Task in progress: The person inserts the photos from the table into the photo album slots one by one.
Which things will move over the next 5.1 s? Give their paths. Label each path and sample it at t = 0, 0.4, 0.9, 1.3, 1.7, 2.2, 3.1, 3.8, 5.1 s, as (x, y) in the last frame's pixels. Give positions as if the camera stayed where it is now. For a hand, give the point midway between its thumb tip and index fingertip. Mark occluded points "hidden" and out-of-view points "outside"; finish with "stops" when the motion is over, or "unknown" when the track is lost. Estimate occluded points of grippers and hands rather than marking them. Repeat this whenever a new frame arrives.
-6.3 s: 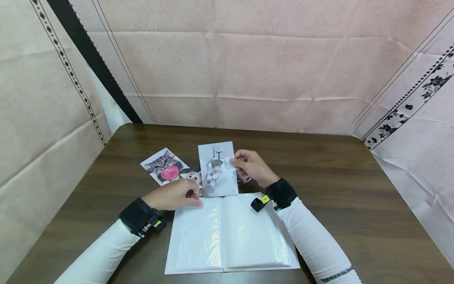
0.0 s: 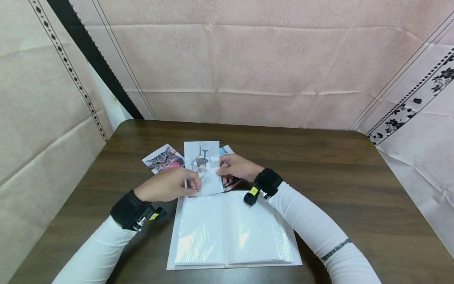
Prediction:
pale grey cat photo: (203, 169) (205, 169) (205, 170) (205, 170) (206, 170) (206, 173) (206, 179) (206, 180) (205, 188)
right hand: (216, 173) (217, 174) (215, 162) (212, 150) (209, 149) (211, 152) (211, 157) (211, 158) (210, 165)

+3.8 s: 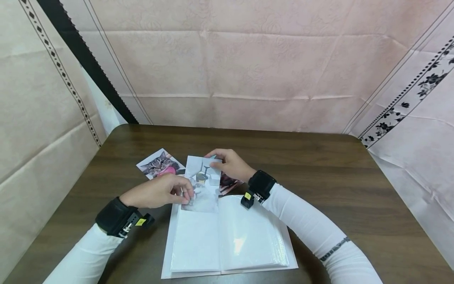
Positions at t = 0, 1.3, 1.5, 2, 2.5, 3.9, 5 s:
pale grey cat photo: (201, 184) (201, 192) (200, 193) (200, 197) (199, 201) (197, 210) (196, 218)
right hand: (206, 162) (205, 169) (205, 170) (204, 173) (204, 177) (203, 184) (202, 190)

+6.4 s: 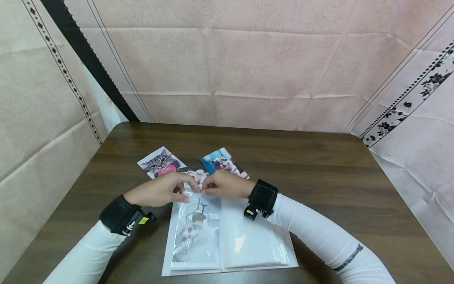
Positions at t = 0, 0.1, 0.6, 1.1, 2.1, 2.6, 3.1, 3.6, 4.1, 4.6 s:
blue photo of hamster in sunglasses: (223, 170) (223, 170) (223, 170) (223, 170) (223, 170) (224, 170) (223, 170) (224, 169) (221, 163) (218, 158)
left hand: (193, 196) (193, 196) (193, 197) (190, 199) (196, 178) (202, 165) (204, 163) (205, 164) (204, 157) (197, 152)
right hand: (201, 194) (201, 195) (201, 199) (212, 199) (237, 201) stops

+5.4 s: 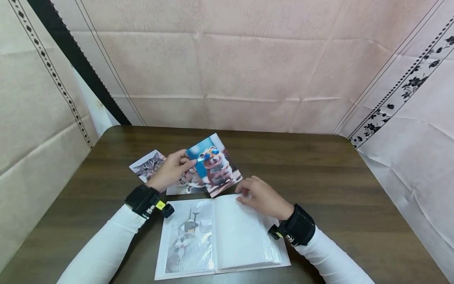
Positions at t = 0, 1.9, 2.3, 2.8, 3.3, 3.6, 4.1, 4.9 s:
left hand: (193, 158) (200, 163) stops
right hand: (235, 198) (238, 192) (239, 190) (241, 191) (243, 188) stops

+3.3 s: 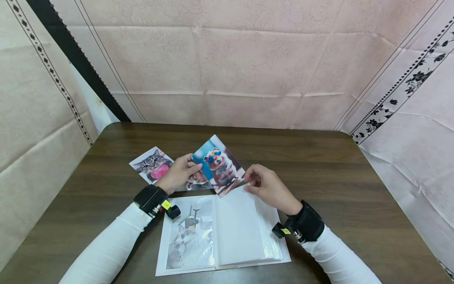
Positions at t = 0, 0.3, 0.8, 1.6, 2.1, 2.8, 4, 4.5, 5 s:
blue photo of hamster in sunglasses: (218, 165) (219, 165) (220, 166) (219, 166) (221, 168) (224, 169) (227, 176) (228, 178) (228, 180)
left hand: (199, 162) (200, 162) (203, 161) (202, 160) (204, 161) (206, 157) (211, 160) stops
right hand: (244, 186) (244, 184) (244, 184) (244, 184) (243, 184) (243, 179) (240, 176) stops

